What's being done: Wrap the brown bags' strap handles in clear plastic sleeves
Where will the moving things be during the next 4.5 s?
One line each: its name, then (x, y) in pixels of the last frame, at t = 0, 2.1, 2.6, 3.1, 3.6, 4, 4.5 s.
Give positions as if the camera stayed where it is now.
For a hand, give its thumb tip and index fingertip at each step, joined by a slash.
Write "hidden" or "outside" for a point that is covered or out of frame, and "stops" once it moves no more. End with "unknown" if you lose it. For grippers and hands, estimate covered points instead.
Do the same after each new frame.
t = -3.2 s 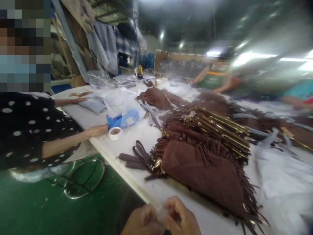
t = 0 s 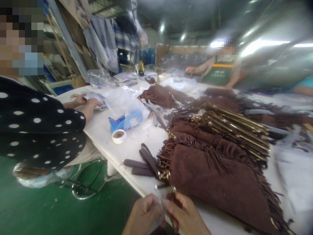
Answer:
clear plastic sleeve: (161, 206) (172, 216) (174, 209) (171, 207) (173, 212) (172, 215) (171, 217)
left hand: (163, 204)/(161, 214) (173, 195)/(171, 200) (171, 196)/(172, 203) (170, 194)/(170, 201) (171, 200)/(173, 207) (172, 201)/(172, 207) (171, 204)/(174, 204)
right hand: (163, 197)/(164, 205) (180, 198)/(178, 204) unknown

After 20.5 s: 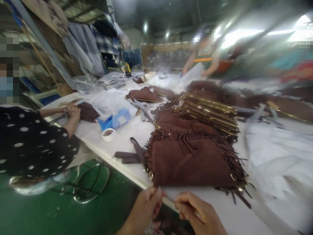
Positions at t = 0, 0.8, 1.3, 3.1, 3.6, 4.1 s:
clear plastic sleeve: (158, 206) (156, 204) (156, 214) (158, 214) (160, 205) (160, 203)
left hand: (163, 190)/(164, 199) (159, 188)/(159, 203) (161, 192)/(162, 192) (160, 198)/(160, 195) (161, 196)/(163, 202) (162, 196)/(162, 201)
right hand: (183, 206)/(178, 211) (165, 193)/(157, 194) (166, 193)/(164, 186) unknown

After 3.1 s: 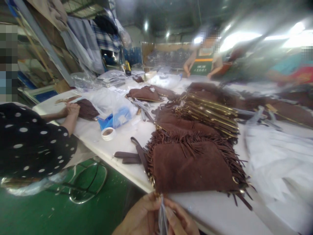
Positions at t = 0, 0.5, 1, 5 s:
brown fringed suede bag: (192, 167) (193, 167) (194, 165) (196, 151)
clear plastic sleeve: (162, 217) (163, 208) (164, 205) (165, 171)
left hand: (163, 201)/(163, 197) (165, 199)/(165, 205) (166, 198)/(165, 203) (151, 202)/(146, 217)

